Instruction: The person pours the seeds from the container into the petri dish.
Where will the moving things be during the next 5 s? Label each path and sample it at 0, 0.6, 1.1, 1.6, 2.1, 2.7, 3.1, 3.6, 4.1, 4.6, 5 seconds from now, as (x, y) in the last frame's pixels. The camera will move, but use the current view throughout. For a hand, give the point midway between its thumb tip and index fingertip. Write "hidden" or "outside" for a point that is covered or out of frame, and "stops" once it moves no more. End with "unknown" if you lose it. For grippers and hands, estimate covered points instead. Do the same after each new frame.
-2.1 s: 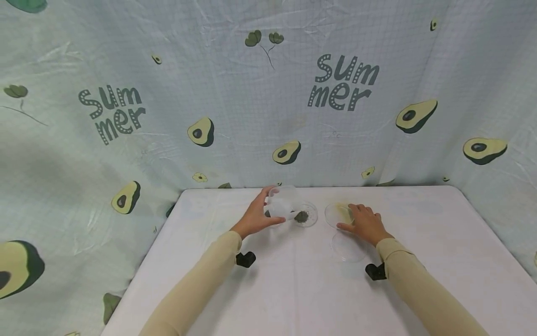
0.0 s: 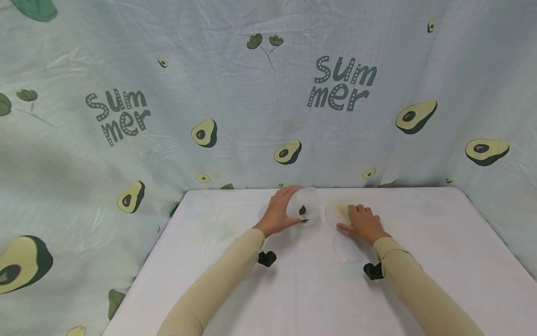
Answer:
clear plastic seed container: (304, 204) (310, 202) (312, 201) (318, 201) (322, 201) (328, 201) (328, 202) (330, 203) stops
left hand: (299, 203) (304, 201) (306, 199) (315, 199) (324, 201) (328, 201) (328, 201) (331, 201) (334, 201) stops

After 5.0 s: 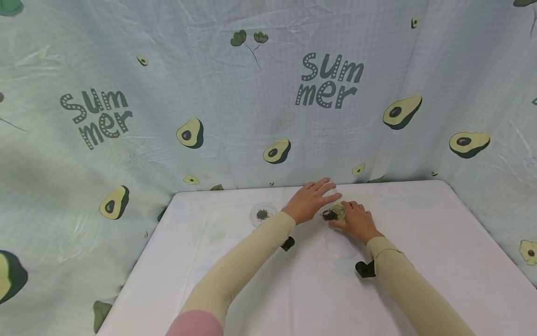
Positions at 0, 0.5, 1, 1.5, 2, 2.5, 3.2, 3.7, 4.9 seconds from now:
clear plastic seed container: (324, 200) (315, 197) (308, 200) (297, 201) (286, 203) (270, 207) (250, 212) (237, 221) (233, 226)
left hand: (327, 199) (315, 196) (306, 198) (294, 200) (280, 203) (265, 205) (245, 212) (232, 218) (226, 224)
right hand: (332, 212) (336, 210) (338, 210) (338, 213) (338, 217) (338, 220) (333, 236) (331, 242) (333, 242)

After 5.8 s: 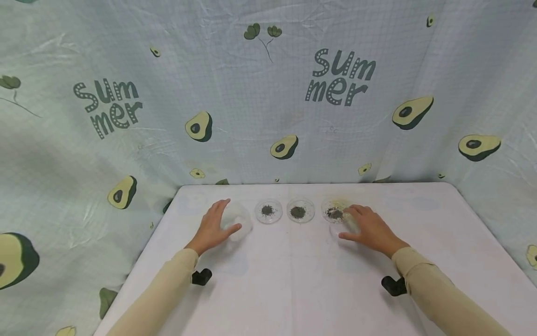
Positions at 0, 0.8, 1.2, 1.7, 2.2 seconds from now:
clear petri dish lid: (344, 227) (337, 215) (336, 214) stops
right hand: (339, 224) (332, 215) (331, 215) (329, 214) (329, 210)

